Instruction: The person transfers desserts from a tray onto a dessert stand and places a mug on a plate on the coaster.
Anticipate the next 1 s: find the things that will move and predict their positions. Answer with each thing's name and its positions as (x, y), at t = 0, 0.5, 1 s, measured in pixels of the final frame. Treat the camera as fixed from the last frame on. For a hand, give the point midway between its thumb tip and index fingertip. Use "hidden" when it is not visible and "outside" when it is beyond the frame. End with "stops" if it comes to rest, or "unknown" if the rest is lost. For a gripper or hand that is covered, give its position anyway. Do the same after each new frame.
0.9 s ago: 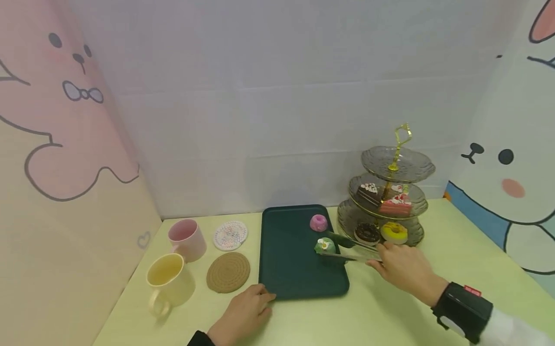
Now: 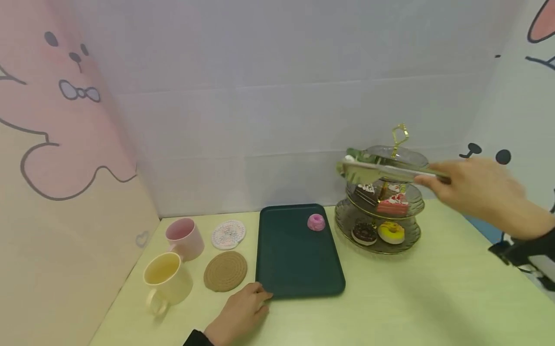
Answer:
metal tongs: (390, 169) (408, 159) (427, 162)
green cake with white flower: (350, 165) (378, 159) (397, 166)
right hand: (417, 180) (437, 165) (458, 168)

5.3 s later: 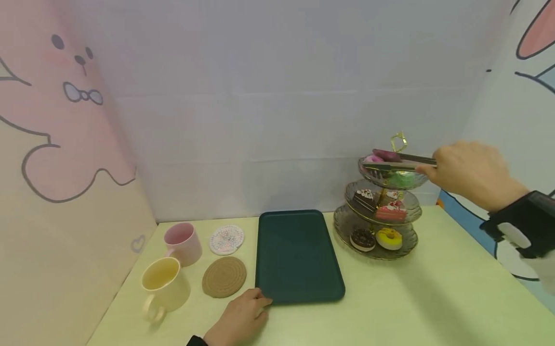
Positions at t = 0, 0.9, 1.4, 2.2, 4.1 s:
metal tongs: (401, 161) (407, 155) (323, 237) (301, 238) (309, 242)
brown woven coaster: (224, 277) (224, 277) (224, 277) (224, 277) (341, 330)
left hand: (269, 308) (270, 309) (271, 311) (269, 305) (243, 310)
right hand: (433, 176) (435, 171) (342, 245) (319, 249) (345, 331)

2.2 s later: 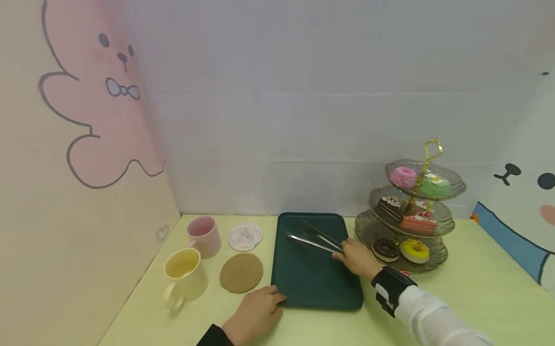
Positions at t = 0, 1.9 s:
brown woven coaster: (241, 272) (357, 340)
left hand: (284, 305) (258, 307)
right hand: (338, 254) (362, 341)

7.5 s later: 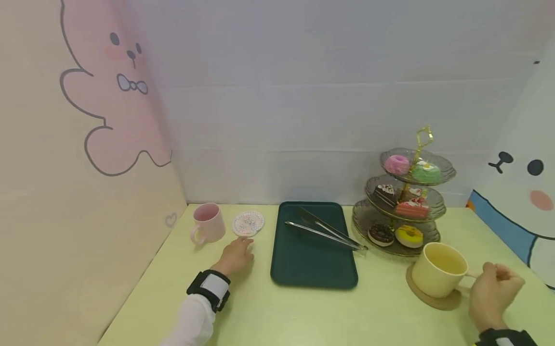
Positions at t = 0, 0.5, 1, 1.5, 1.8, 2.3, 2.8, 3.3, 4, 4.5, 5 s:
white patterned coaster: (248, 223) (250, 234) (277, 314) (357, 317) (376, 303) (378, 275) (379, 266) (379, 266) (373, 272) stops
pink mug: (209, 223) (209, 223) (209, 223) (209, 223) (209, 223) (209, 223) (209, 223) (210, 221) (273, 233) (299, 282) (307, 249)
left hand: (253, 245) (250, 246) (275, 323) (316, 325) (313, 321) (308, 317) (276, 245) (209, 225) (274, 236) (301, 282) (302, 240)
right hand: (491, 264) (405, 256) (317, 316) (369, 333) (392, 316) (390, 283) (383, 282) (384, 283) (331, 241) (306, 253) (341, 237)

